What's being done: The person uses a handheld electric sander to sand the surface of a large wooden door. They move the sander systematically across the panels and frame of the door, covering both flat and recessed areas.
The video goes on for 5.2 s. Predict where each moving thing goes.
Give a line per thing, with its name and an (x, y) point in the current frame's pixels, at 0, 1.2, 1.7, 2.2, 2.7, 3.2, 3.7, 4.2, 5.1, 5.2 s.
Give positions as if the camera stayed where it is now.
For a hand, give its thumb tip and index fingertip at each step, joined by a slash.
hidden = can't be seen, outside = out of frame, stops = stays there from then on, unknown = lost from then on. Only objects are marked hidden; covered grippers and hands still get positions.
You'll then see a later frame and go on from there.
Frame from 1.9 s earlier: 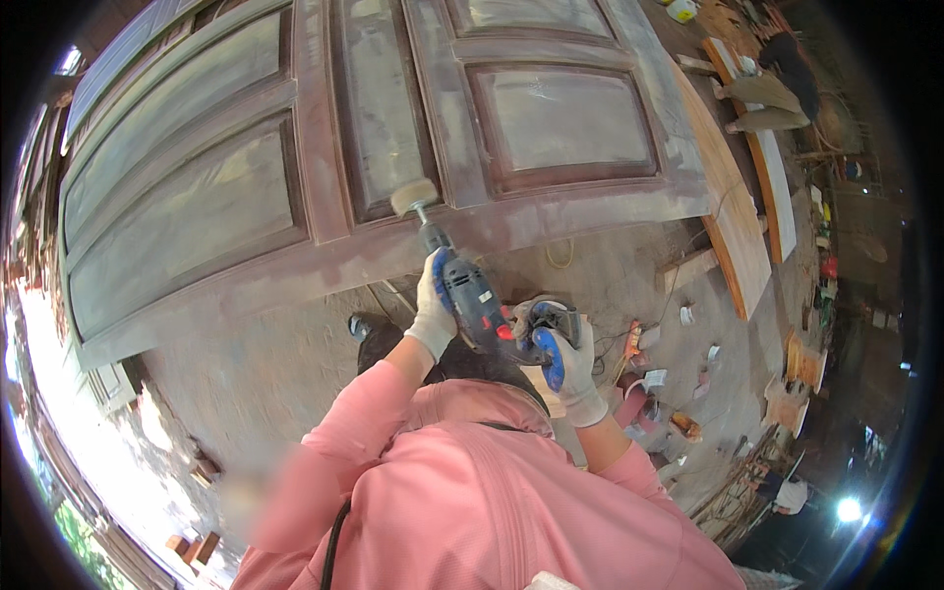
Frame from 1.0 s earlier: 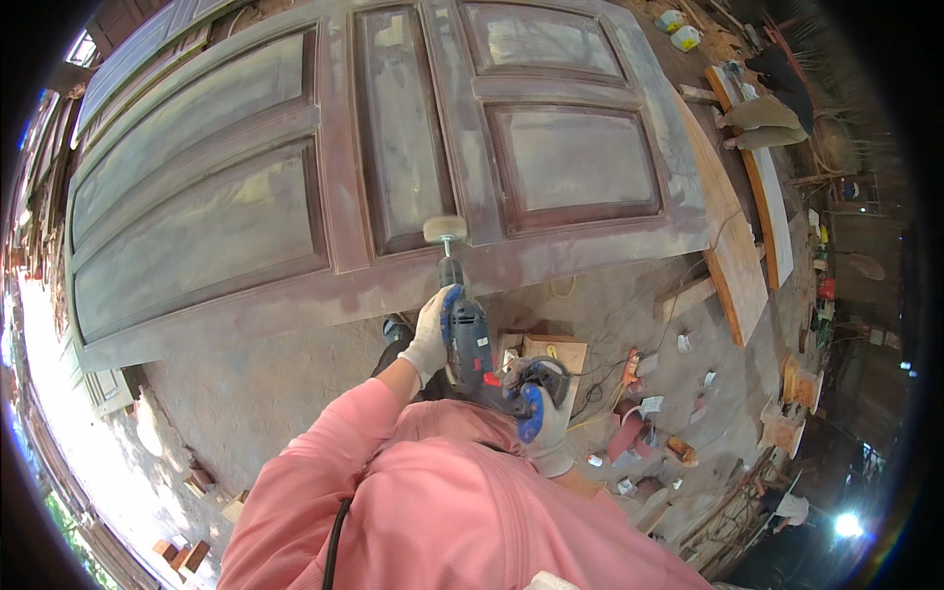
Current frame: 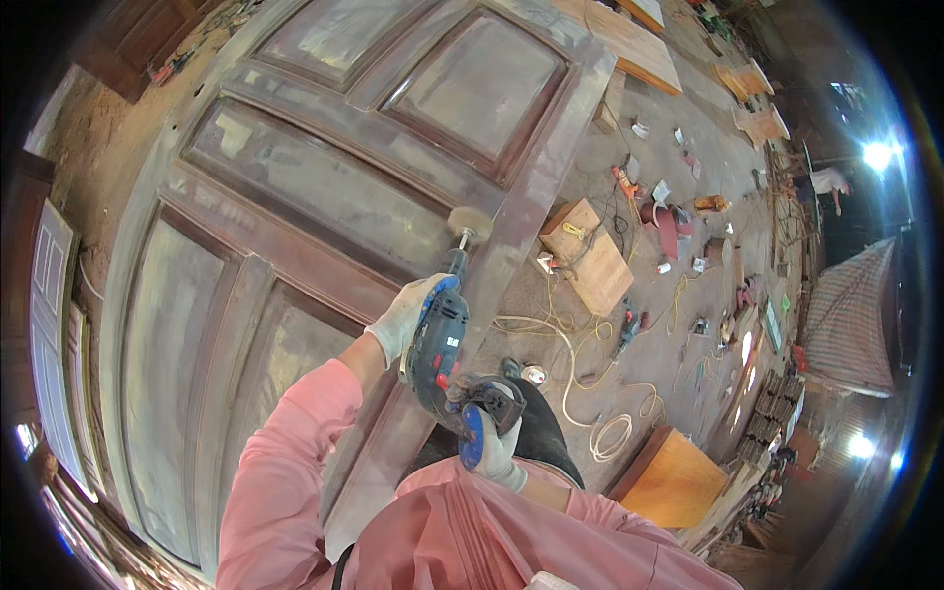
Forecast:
dark electric drill with sanding wheel: (440, 336) (311, 249) (230, 189) (250, 199) (354, 276) (328, 354) (265, 308) (382, 377) (492, 285) (491, 268)
left hand: (447, 274)/(455, 292) (311, 193)/(326, 203) (229, 143)/(239, 146) (246, 145)/(259, 153) (356, 213)/(369, 223) (330, 290)/(343, 300) (263, 248)/(279, 257) (373, 312)/(389, 315) (476, 222)/(486, 234) (476, 213)/(485, 225)
right hand: (471, 407)/(474, 379) (339, 305)/(332, 275) (243, 197)/(231, 180) (273, 203)/(261, 185) (400, 323)/(401, 294) (359, 429)/(346, 403) (293, 361)/(272, 330) (424, 447)/(405, 420) (550, 335)/(558, 306) (552, 320)/(561, 293)

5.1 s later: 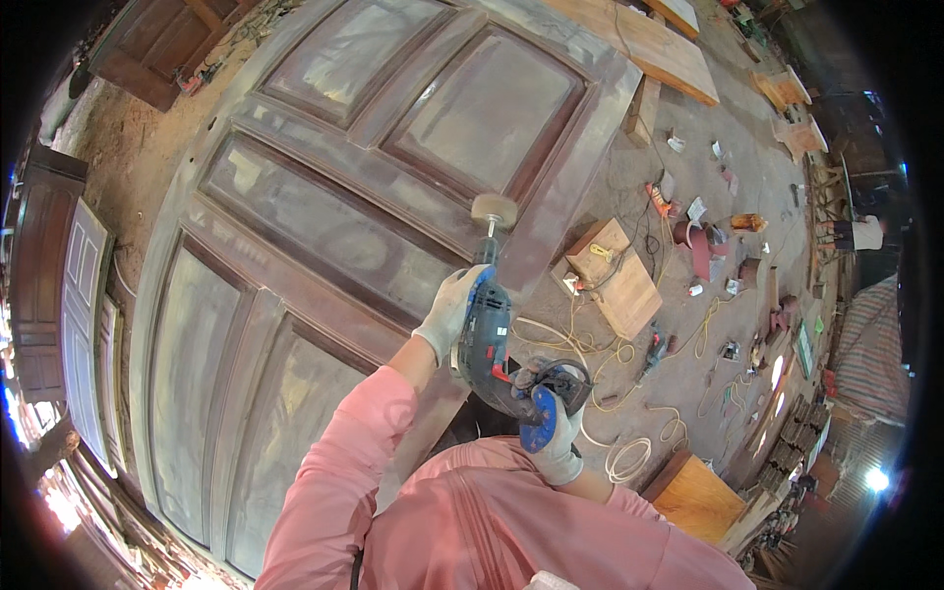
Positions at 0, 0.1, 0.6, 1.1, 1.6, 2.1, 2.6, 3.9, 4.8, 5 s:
dark electric drill with sanding wheel: (485, 332) (486, 314) (461, 295) (486, 310) (484, 304) (419, 255) (399, 235) (465, 315) (415, 297) (466, 323)
left hand: (478, 264)/(489, 275) (478, 254)/(489, 266) (438, 233)/(451, 248) (470, 249)/(481, 262) (468, 246)/(481, 262) (401, 199)/(414, 217) (387, 188)/(400, 204) (450, 259)/(466, 269) (401, 240)/(416, 253) (457, 260)/(471, 266)
right hand: (534, 389)/(546, 361) (539, 373)/(552, 346) (514, 345)/(523, 318) (533, 365)/(537, 336) (535, 357)/(538, 329) (468, 290)/(466, 264) (450, 272)/(446, 246) (504, 378)/(504, 349) (462, 352)/(459, 325) (495, 380)/(492, 355)

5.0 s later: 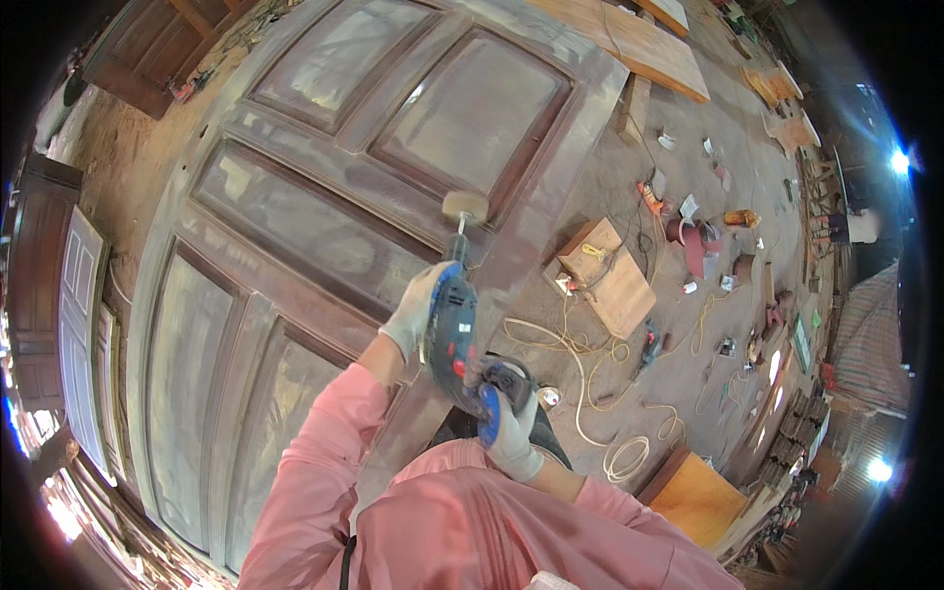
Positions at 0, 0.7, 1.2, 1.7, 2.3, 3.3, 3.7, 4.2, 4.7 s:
dark electric drill with sanding wheel: (451, 324) (417, 284) (512, 337) (615, 229) (600, 217) (634, 145) (603, 216) (594, 246) (620, 215)
left hand: (442, 263)/(456, 268) (415, 231)/(430, 242) (493, 279)/(510, 293) (569, 201)/(583, 204) (548, 189)/(561, 191) (590, 124)/(600, 128) (552, 206)/(565, 198) (536, 232)/(548, 226) (566, 201)/(579, 199)
right hand: (480, 381)/(477, 356) (456, 342)/(453, 316) (571, 383)/(571, 357) (683, 229)/(678, 212) (662, 205)/(652, 193) (690, 131)/(682, 122) (663, 204)/(652, 190) (653, 229)/(638, 220) (680, 211)/(667, 199)

